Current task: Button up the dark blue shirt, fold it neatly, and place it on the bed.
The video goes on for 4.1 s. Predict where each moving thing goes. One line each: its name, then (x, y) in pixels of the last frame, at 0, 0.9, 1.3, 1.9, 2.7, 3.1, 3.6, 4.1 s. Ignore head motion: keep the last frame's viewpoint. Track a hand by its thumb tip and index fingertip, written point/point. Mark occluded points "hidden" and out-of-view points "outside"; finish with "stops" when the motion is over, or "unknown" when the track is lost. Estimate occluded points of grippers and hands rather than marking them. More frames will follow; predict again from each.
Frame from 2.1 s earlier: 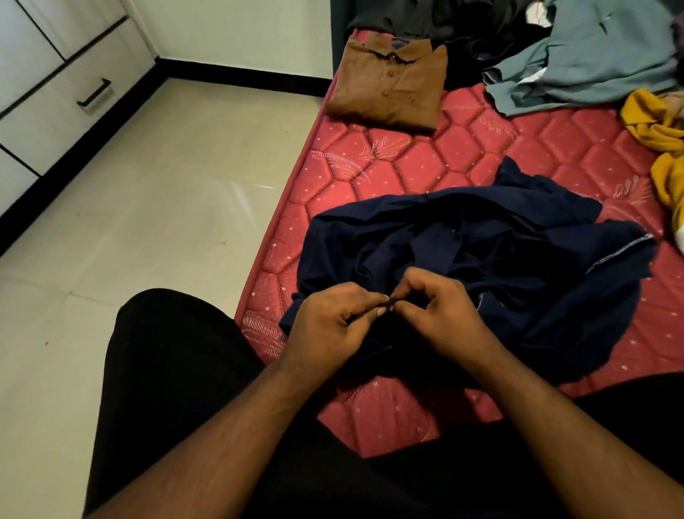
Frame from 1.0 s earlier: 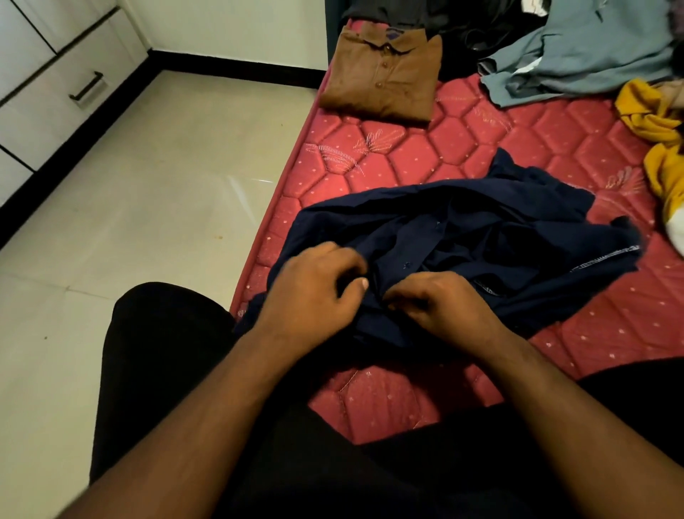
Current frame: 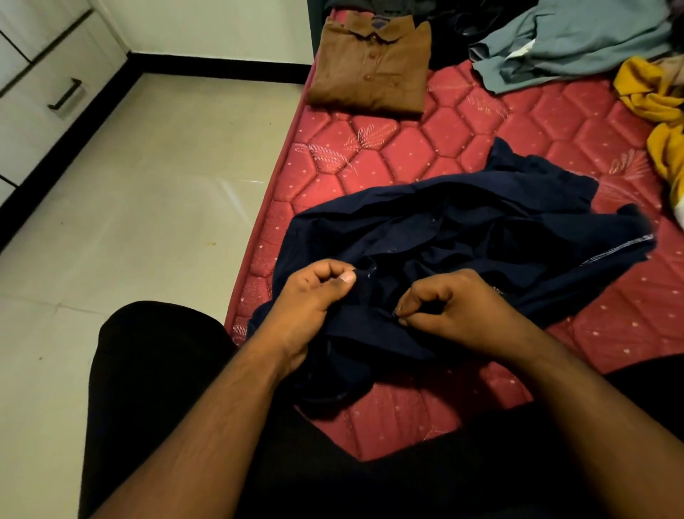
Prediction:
dark blue button-up shirt: (440, 259) (435, 255) (435, 255) (435, 259) (430, 260) (430, 255) (422, 275) (418, 273)
left hand: (357, 280)/(364, 278) (373, 300)/(384, 278) (367, 287)/(383, 283) (378, 309)/(381, 294) (392, 320)/(373, 325) (374, 325)/(381, 287) (316, 345)/(308, 342) (393, 304)/(386, 297)
right hand: (405, 316)/(401, 316) (393, 293)/(392, 291) (389, 295)/(391, 292) (387, 304)/(385, 301) (386, 302)/(386, 304) (395, 293)/(390, 290) (398, 338)/(406, 306) (400, 317)/(397, 308)

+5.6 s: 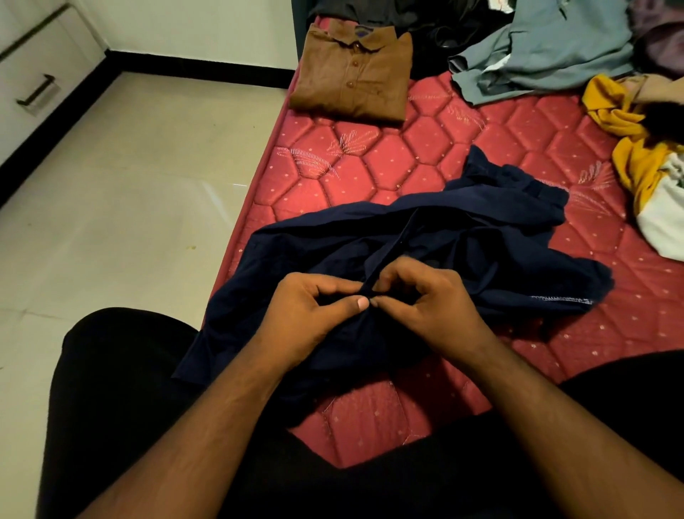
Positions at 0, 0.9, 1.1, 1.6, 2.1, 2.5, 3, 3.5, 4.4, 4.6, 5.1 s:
dark blue button-up shirt: (393, 273) (392, 275) (391, 276) (387, 282) (382, 284) stops
left hand: (364, 302)/(367, 284) (371, 310)/(380, 297) (337, 324)/(361, 307) (340, 276)/(345, 265) (362, 287)/(365, 276) (370, 284)/(379, 281) (375, 297)/(378, 281) (381, 307)/(384, 295) (378, 300)/(363, 314) (372, 294)/(376, 292) (371, 290)/(378, 277)
right hand: (377, 297)/(376, 287) (381, 293)/(385, 293) (375, 321)/(386, 300) (384, 305)/(375, 280) (379, 307)/(384, 292) (390, 283)/(385, 279) (389, 294)/(387, 293) (387, 302)/(383, 294) (386, 301)/(387, 294) (383, 296)/(382, 288) (385, 287)/(380, 287)

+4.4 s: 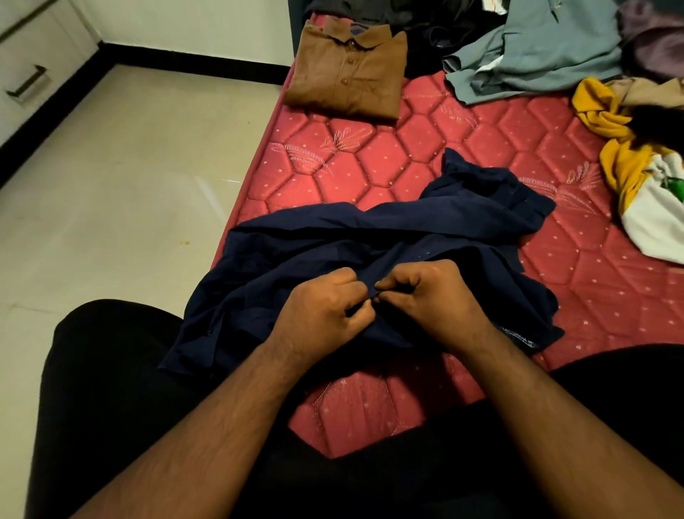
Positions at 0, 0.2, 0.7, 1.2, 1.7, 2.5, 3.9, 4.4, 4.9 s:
left hand: (367, 293)/(352, 306) (362, 288)/(366, 285) (361, 283)/(368, 271) (366, 289)/(372, 277) (364, 287)/(372, 271) (312, 256)/(326, 241) (376, 265)/(383, 261) (386, 278)/(388, 260) (377, 276)/(384, 269)
right hand: (376, 295)/(377, 287) (372, 289)/(372, 282) (374, 281)/(370, 280) (374, 281)/(370, 262) (374, 277)/(380, 275) (486, 268)/(465, 253) (404, 270)/(395, 266) (397, 274)/(397, 275) (397, 275)/(395, 278)

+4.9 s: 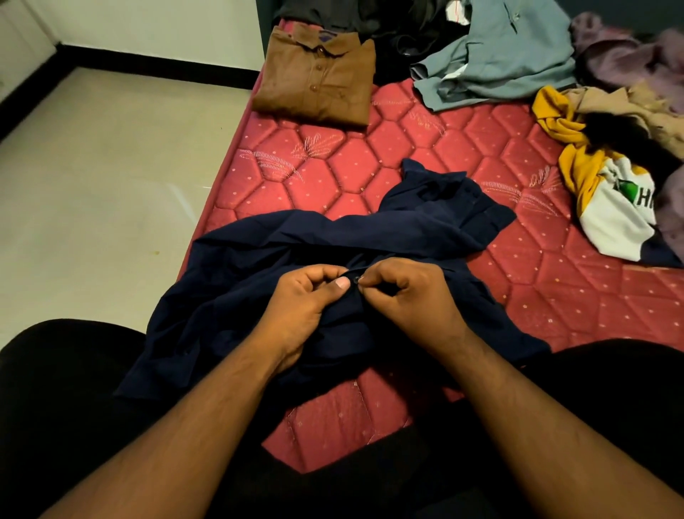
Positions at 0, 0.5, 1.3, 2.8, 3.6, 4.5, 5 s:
dark blue button-up shirt: (337, 294) (336, 295) (336, 297) (352, 297) (347, 300) (346, 296) (338, 308)
left hand: (348, 284)/(353, 276) (352, 288)/(354, 271) (345, 298)/(360, 290) (407, 251)/(419, 249) (401, 263)/(409, 247) (321, 228)/(305, 157) (331, 336)/(313, 260)
right hand: (367, 283)/(365, 285) (364, 290)/(361, 271) (356, 294)/(366, 284) (423, 256)/(419, 251) (414, 264)/(412, 254) (448, 320)/(431, 316) (403, 359)/(408, 344)

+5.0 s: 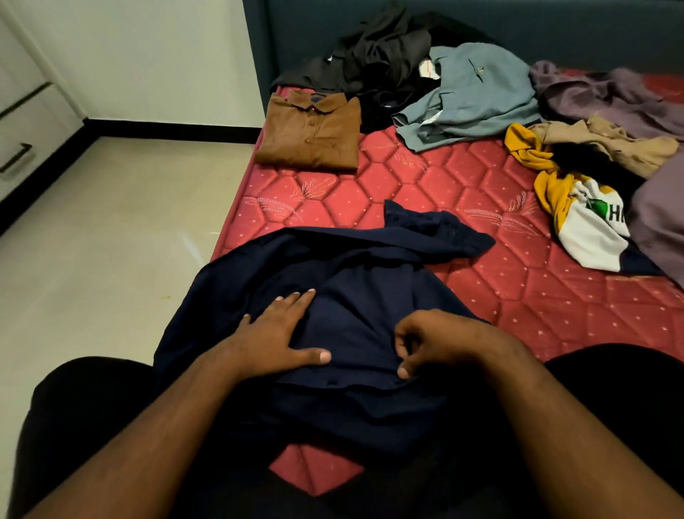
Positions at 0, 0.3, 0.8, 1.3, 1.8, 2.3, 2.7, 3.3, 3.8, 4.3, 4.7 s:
dark blue button-up shirt: (337, 332) (339, 339) (349, 293) outside (375, 240) (359, 244) (354, 253) (382, 257) (405, 154) (372, 241) (374, 239)
left hand: (330, 357)/(313, 290) (327, 332)/(300, 325) (293, 224)/(274, 201) outside (339, 304)/(325, 250) (302, 284)/(277, 244) (323, 309)/(322, 311) (299, 255)/(304, 249) (267, 55)/(271, 44) (269, 215)/(280, 205) (275, 198)/(276, 192)
right hand: (400, 377)/(404, 363) (405, 362)/(429, 359) (431, 189)/(436, 183) (533, 31)/(545, 33) (395, 303)/(382, 266) (452, 287)/(460, 288) (415, 285)/(433, 266) (392, 336)/(399, 307) (544, 109)/(553, 81) (456, 254)/(463, 238) (464, 240)/(461, 236)

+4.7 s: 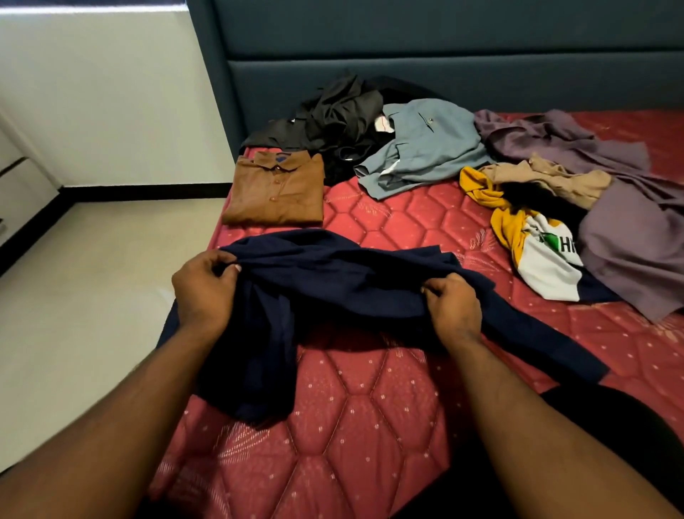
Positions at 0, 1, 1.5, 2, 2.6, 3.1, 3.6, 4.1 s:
dark blue button-up shirt: (337, 294) (342, 293) (320, 135) outside outside outside outside outside
left hand: (234, 264)/(235, 258) (236, 256)/(237, 244) outside outside unknown
right hand: (426, 286)/(423, 282) (435, 285)/(439, 281) outside outside outside outside outside outside

